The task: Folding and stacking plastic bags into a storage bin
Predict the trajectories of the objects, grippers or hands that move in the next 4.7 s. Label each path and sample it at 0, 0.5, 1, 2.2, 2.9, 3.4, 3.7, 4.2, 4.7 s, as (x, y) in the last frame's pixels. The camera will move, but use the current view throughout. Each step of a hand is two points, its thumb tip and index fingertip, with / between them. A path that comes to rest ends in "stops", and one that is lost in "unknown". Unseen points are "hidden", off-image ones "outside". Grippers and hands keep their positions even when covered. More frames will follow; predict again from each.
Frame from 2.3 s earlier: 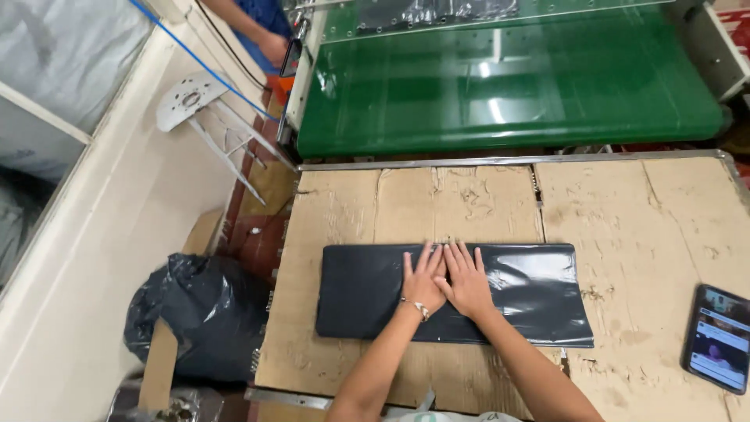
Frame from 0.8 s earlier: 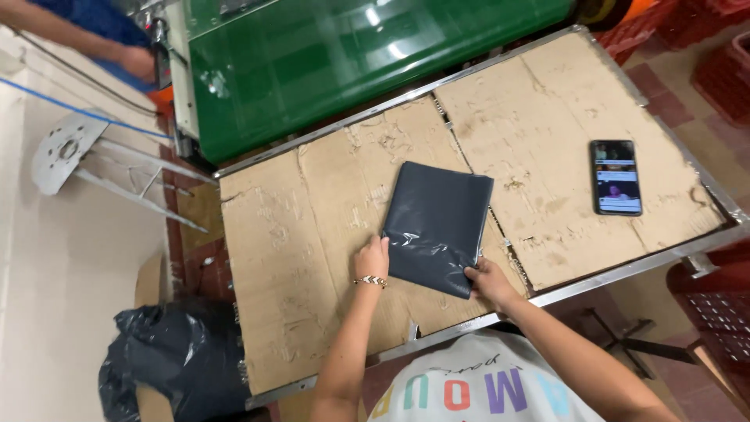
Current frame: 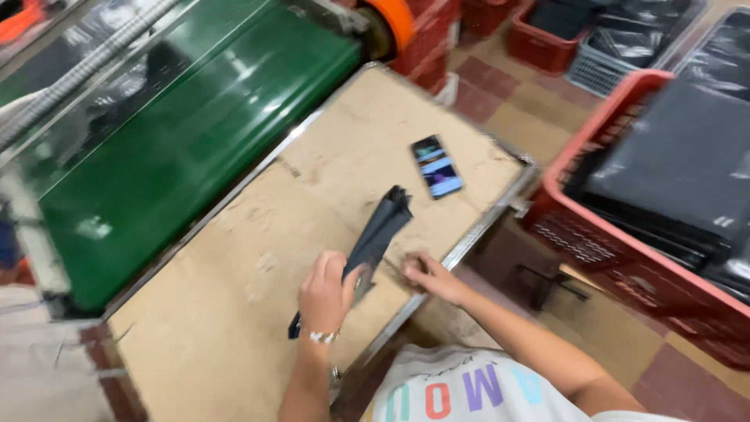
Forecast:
black plastic bag: (366, 252) outside outside outside hidden hidden hidden hidden hidden
black plastic bag: hidden hidden hidden hidden hidden (61, 149) (61, 149) (120, 188) (236, 261)
left hand: (358, 267)/(344, 262) outside/(722, 175) outside (476, 317)/(477, 313) (308, 291)/(305, 287) (234, 237)/(242, 237) (201, 229)/(215, 222) (201, 247)/(209, 247) (324, 378)/(332, 377)
right hand: (407, 273)/(406, 258) outside outside (535, 217)/(533, 200) (380, 246)/(377, 232) (387, 250)/(383, 234) unknown

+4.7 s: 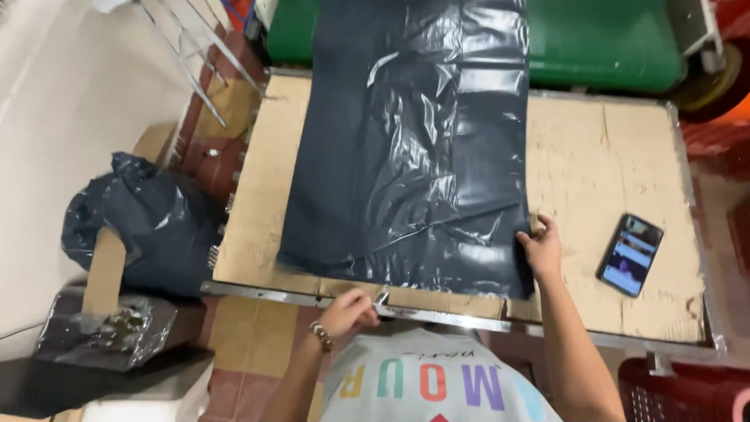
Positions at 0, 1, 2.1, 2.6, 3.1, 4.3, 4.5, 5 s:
black plastic bag: (410, 147) (419, 158) (397, 132) (404, 259) (438, 178) (427, 155) (422, 174) (414, 169)
left hand: (369, 292)/(373, 298) (299, 232)/(284, 234) (348, 270)/(336, 234) (144, 403)/(133, 406) (231, 101)/(220, 90) (288, 241)/(284, 242) (284, 262)/(275, 260) (446, 180)/(440, 147)
right hand: (517, 230)/(538, 214) (510, 257)/(533, 258) (521, 164)/(523, 161) unknown

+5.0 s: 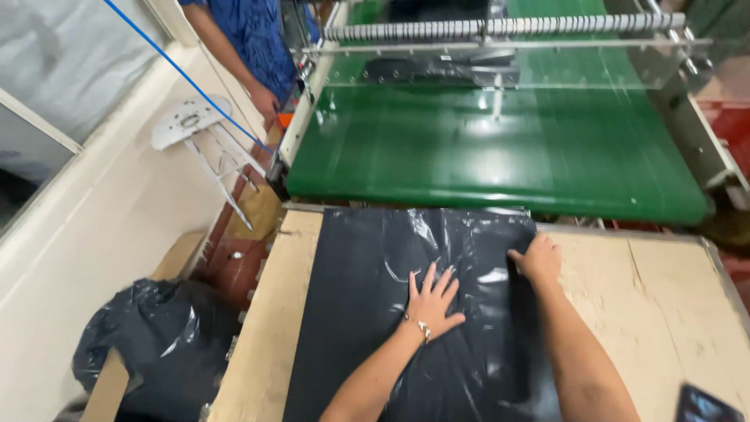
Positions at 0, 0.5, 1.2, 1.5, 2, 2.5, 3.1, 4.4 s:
black plastic bag: (428, 322) (431, 314) (430, 362) (438, 374) (436, 374) (434, 361) (431, 361) (434, 381)
left hand: (465, 321)/(457, 283) (439, 301)/(436, 268) (311, 300)/(314, 277) (371, 284)/(363, 259) (333, 269)/(335, 263) (299, 374)/(303, 373) (420, 393)/(419, 354) outside
right hand: (510, 255)/(540, 238) (522, 234)/(529, 232) (558, 322)/(537, 305) (494, 293)/(489, 274) (524, 280)/(523, 272) (559, 397)/(561, 395) (415, 396)/(422, 352) outside/(380, 411)

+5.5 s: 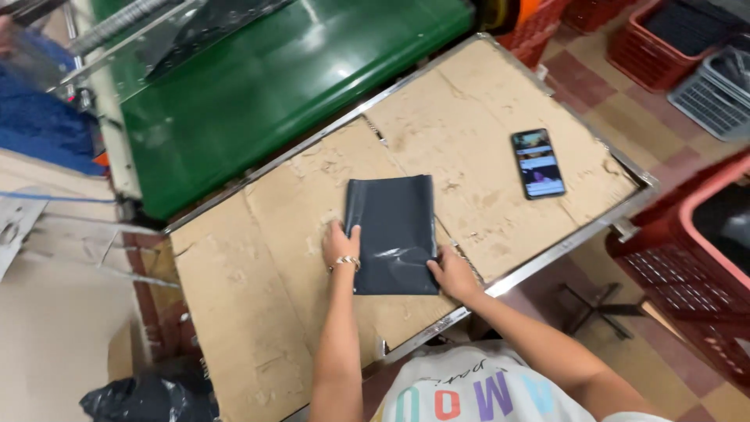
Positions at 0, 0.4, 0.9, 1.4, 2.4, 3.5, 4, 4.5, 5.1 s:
black plastic bag: (393, 234) (491, 226) outside outside outside hidden hidden hidden hidden
left hand: (357, 227)/(342, 226) (445, 231)/(438, 223) outside outside (568, 343)/(571, 339) (323, 267)/(322, 265) (324, 270)/(326, 268) (323, 268)/(325, 268) (316, 250)/(312, 247)
right hand: (429, 262)/(437, 259) (491, 248)/(497, 231) outside outside outside (423, 214)/(425, 194) (420, 211)/(421, 192) (417, 209)/(418, 192) (416, 216)/(420, 192)

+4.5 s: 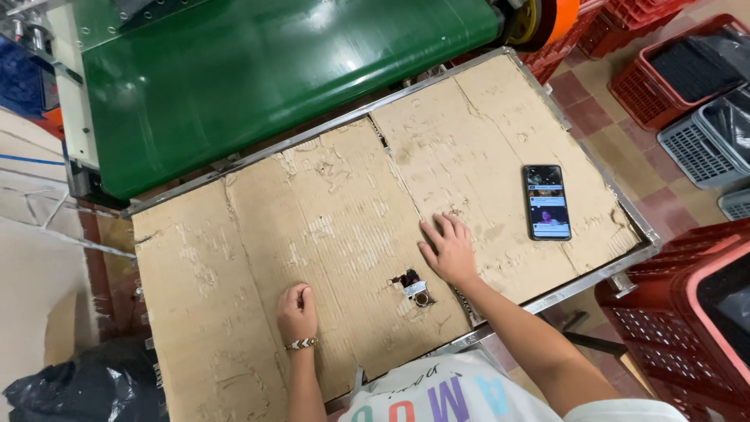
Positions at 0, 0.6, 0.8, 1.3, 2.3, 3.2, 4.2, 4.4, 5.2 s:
black plastic bag: hidden hidden hidden (211, 22) (227, 159) (271, 211) (302, 256) (300, 255) (314, 234)
left hand: (306, 290)/(308, 289) (300, 266)/(296, 262) (296, 235)/(292, 233) (272, 179)/(280, 180) (246, 267)/(241, 261) (175, 296)/(149, 302) (239, 399)/(234, 404) (355, 356)/(335, 335) (293, 242)/(270, 221)
right hand: (419, 243)/(422, 223) (416, 246)/(424, 221) (417, 247)/(425, 222) (419, 247)/(426, 221) (407, 195)/(430, 155) (439, 194)/(431, 205) (466, 261)/(467, 233) (409, 306)/(398, 281) (339, 237)/(327, 207)

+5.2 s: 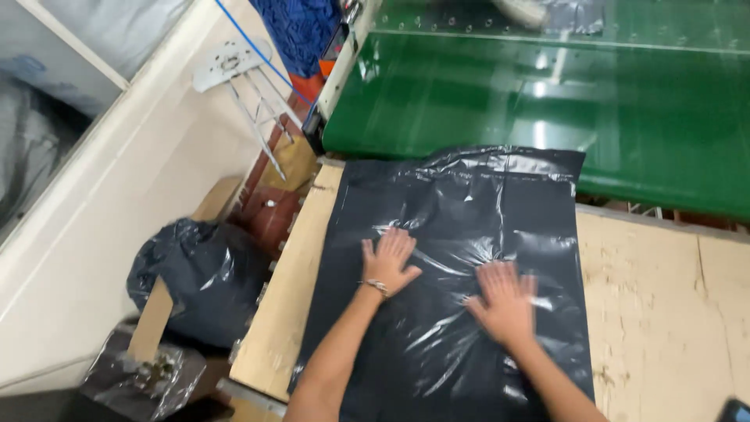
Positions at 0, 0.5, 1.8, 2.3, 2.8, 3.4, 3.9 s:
black plastic bag: (451, 287) (450, 275) (449, 315) (450, 319) (448, 314) (432, 330) (433, 328)
left hand: (422, 275)/(417, 243) (424, 240)/(420, 214) (320, 232)/(320, 216) (352, 221)/(357, 208) (316, 239)/(317, 238) (341, 348)/(343, 334) (370, 318)/(346, 289)
right hand: (465, 301)/(474, 269) (534, 206)/(572, 197) (574, 253)/(559, 241) (533, 247)/(533, 228) (595, 276)/(599, 276) (510, 399)/(521, 373) (491, 348)/(518, 319)

